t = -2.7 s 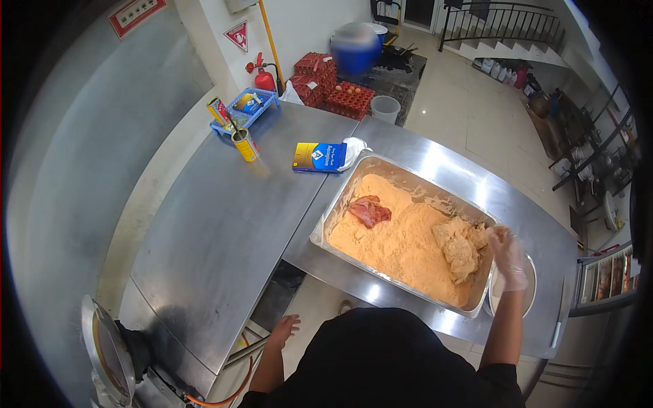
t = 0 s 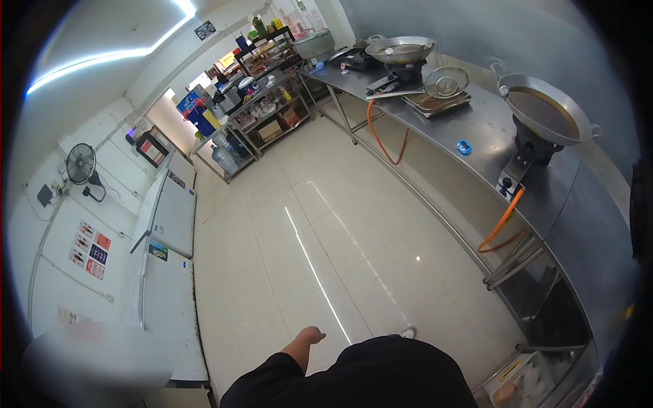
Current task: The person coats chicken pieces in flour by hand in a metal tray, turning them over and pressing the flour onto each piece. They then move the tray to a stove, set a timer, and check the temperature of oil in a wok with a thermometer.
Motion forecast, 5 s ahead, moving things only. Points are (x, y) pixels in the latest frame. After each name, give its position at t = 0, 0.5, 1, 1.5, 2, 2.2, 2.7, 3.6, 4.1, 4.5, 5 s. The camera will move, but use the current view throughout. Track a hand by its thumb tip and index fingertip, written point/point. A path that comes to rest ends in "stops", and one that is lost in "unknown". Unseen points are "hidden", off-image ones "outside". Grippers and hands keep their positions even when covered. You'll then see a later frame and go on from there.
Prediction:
metal tray of flour: hidden hidden hidden hidden hidden hidden hidden (260, 178) (249, 118) (277, 83) (313, 75)

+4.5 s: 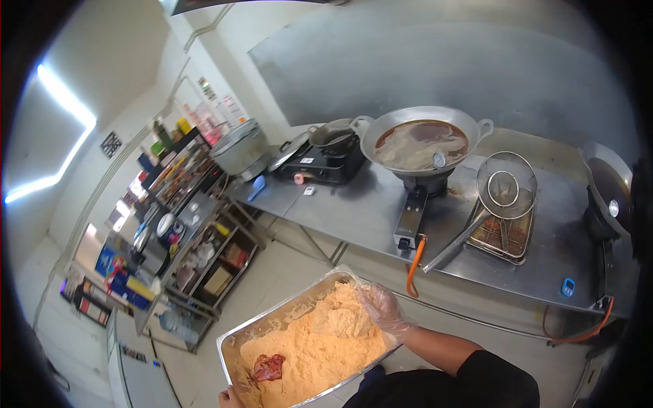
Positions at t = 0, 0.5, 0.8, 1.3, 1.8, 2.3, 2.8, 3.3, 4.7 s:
metal tray of flour: (308, 342) (306, 240) (322, 218) (322, 206) stops
pink digital timer: (299, 178) (299, 178) (299, 178) (299, 178) (299, 178) (299, 178) (295, 179) (290, 176) (278, 168)
left hand: (229, 387)/(231, 392) (245, 244)/(245, 249) (268, 218)/(268, 222) (281, 205)/(282, 205) (288, 201)/(291, 201) (294, 185)/(292, 181) stops
right hand: (362, 299)/(361, 292) (355, 227)/(357, 223) (355, 206)/(360, 200) (342, 212)/(352, 197) (318, 214)/(327, 203) stops

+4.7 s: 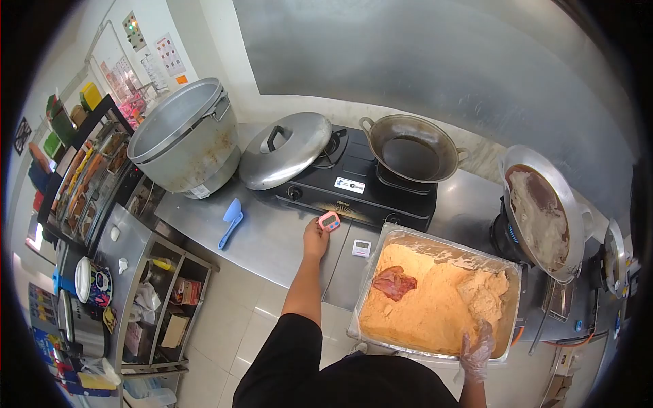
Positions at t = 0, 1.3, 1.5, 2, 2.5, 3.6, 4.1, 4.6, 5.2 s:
pink digital timer: (329, 221) (323, 232) (323, 241) stops
left hand: (327, 229)/(320, 218) (318, 235)/(312, 228) (294, 234)/(283, 226) (359, 257)/(365, 250) (370, 284)/(365, 288) (363, 310)/(356, 298) (324, 317)/(320, 308) (328, 378)/(327, 384) (349, 357)/(345, 356)
right hand: (468, 335)/(482, 320) (468, 335)/(483, 322) (468, 335)/(484, 323) (467, 336)/(483, 323) (468, 336)/(481, 325) (499, 307)/(494, 292) (461, 312)/(462, 307) (462, 315)/(461, 311) (519, 328)/(512, 324)

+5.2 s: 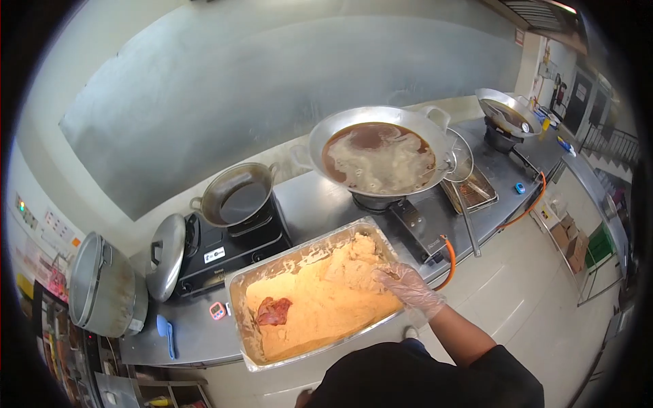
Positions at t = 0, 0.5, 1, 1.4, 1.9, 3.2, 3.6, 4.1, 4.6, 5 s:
flour-coated chicken piece: hidden hidden hidden hidden hidden hidden hidden (367, 285) (346, 284) (342, 307)
left hand: (313, 381)/(313, 382) (384, 343)/(383, 346) (482, 184)/(475, 177) (458, 159)/(454, 150) (451, 162)/(451, 148) (492, 256)/(482, 251) (467, 271)/(466, 260) (387, 345)/(376, 341) (330, 363)/(322, 361) (333, 357)/(326, 354)
right hand: (379, 276)/(376, 275) (493, 230)/(487, 228) (519, 214)/(514, 213) (529, 212)/(525, 212) (527, 205)/(524, 207) (502, 193)/(490, 197) (437, 240)/(425, 234) (374, 274)/(370, 267) (340, 294)/(337, 279) (323, 308)/(323, 294)

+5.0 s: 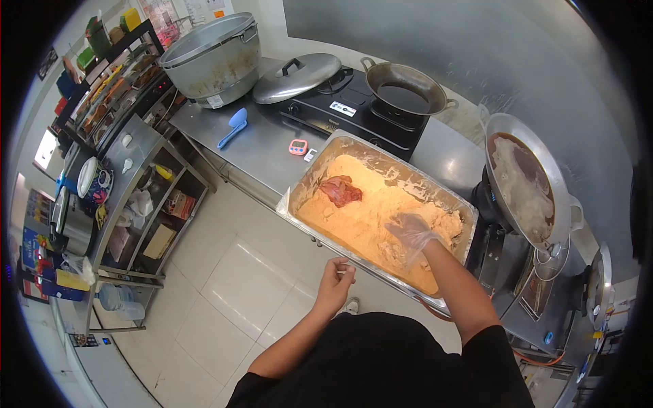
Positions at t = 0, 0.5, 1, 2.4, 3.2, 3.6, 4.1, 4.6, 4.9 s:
flour-coated chicken piece: (396, 245) (402, 257) (407, 247) (412, 248) (396, 249) (396, 249) (372, 245) (368, 246) (366, 237)
right hand: (386, 228)/(394, 221) (389, 274)/(396, 258) (395, 240)/(402, 226) (415, 237)/(404, 230) (425, 253)/(433, 244) (424, 264)/(431, 247) (379, 241)/(380, 231) (360, 252)/(361, 247) (353, 246)/(364, 239)

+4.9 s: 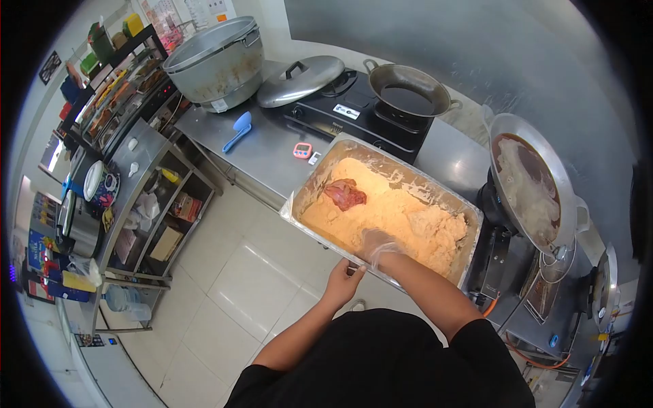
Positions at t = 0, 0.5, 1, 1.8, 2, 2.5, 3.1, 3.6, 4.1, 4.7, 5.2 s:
flour-coated chicken piece: (369, 241) hidden hidden (360, 231) stops
flour-coated chicken piece: (425, 222) (390, 236) (397, 245) (400, 254) (400, 254) (400, 254) (400, 254) (400, 254) (400, 254) (400, 254) (384, 251)
flour-coated chicken piece: hidden hidden (428, 216) (410, 214) (375, 214) (385, 214) (387, 213) (387, 213) (387, 213) hidden hidden
right hand: (357, 250)/(367, 242) (396, 231)/(392, 221) (406, 237)/(405, 219) (404, 212)/(402, 208) (371, 216)/(368, 212) (382, 216)/(378, 210) (436, 226)/(438, 218) (399, 219)/(404, 215) (403, 222)/(411, 207) (423, 203)/(425, 187) (381, 262)/(376, 251)

